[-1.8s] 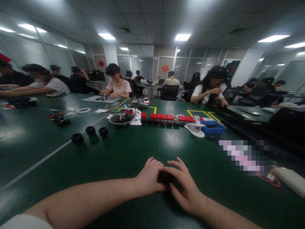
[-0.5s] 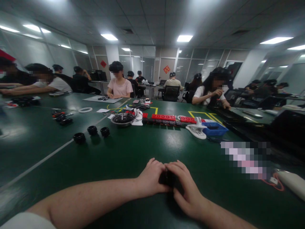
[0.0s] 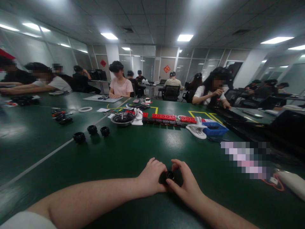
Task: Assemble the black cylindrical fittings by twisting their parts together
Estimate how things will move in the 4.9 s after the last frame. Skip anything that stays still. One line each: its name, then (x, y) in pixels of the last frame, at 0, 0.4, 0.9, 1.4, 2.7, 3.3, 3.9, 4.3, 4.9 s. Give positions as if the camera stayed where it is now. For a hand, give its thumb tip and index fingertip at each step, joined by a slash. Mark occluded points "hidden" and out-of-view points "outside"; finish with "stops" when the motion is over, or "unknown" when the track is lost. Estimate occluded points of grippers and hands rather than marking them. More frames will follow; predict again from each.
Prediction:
right hand: (172, 178)/(172, 162) (175, 186)/(166, 166) (173, 186)/(170, 166) (174, 180)/(171, 162) (173, 181)/(170, 169) (175, 187)/(167, 177) (170, 181)/(172, 163) (173, 180)/(170, 165) (179, 187)/(166, 176)

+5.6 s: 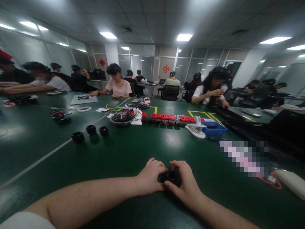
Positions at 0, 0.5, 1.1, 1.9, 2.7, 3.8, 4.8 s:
right hand: (169, 180)/(171, 166) (174, 182)/(168, 168) (177, 185)/(172, 168) (172, 181)/(167, 167) (170, 187)/(164, 173) (169, 177)/(170, 161) (169, 179)/(172, 162)

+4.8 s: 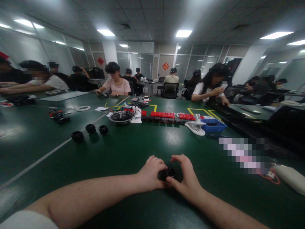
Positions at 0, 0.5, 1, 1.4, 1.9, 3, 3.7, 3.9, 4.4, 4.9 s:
right hand: (168, 177)/(172, 159) (172, 176)/(169, 163) (175, 183)/(164, 168) (175, 186)/(165, 168) (168, 177)/(171, 161) (174, 176)/(171, 162) (170, 176)/(171, 162) (171, 176)/(169, 164) (175, 183)/(166, 170) (173, 181)/(169, 167)

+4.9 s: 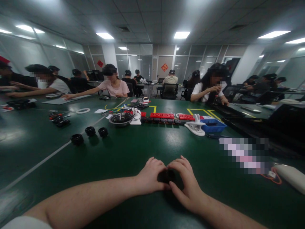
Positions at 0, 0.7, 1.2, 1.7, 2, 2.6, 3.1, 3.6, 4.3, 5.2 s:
right hand: (173, 183)/(169, 169) (169, 177)/(170, 162) (174, 182)/(166, 165) (174, 188)/(158, 177) (171, 179)/(170, 164) (169, 178)/(169, 165) (173, 183)/(165, 169) (172, 185)/(159, 176) (170, 178)/(171, 163) (176, 184)/(165, 172)

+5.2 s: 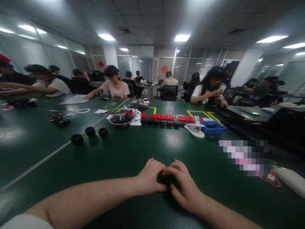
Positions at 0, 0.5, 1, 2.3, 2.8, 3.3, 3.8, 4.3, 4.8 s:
right hand: (175, 185)/(164, 173) (174, 179)/(172, 166) (170, 179)/(170, 167) (169, 180)/(171, 165) (173, 181)/(168, 169) (176, 187)/(164, 171) (168, 186)/(167, 169) (169, 179)/(168, 166) (175, 186)/(165, 171)

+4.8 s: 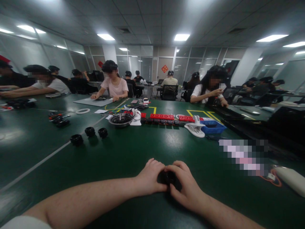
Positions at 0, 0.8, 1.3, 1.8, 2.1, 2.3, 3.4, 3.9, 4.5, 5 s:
right hand: (175, 186)/(165, 171) (168, 181)/(169, 165) (173, 183)/(167, 168) (177, 190)/(163, 168) (171, 179)/(170, 163) (169, 179)/(170, 162) (178, 187)/(165, 171) (177, 185)/(168, 168) (169, 178)/(170, 165) (175, 182)/(167, 170)

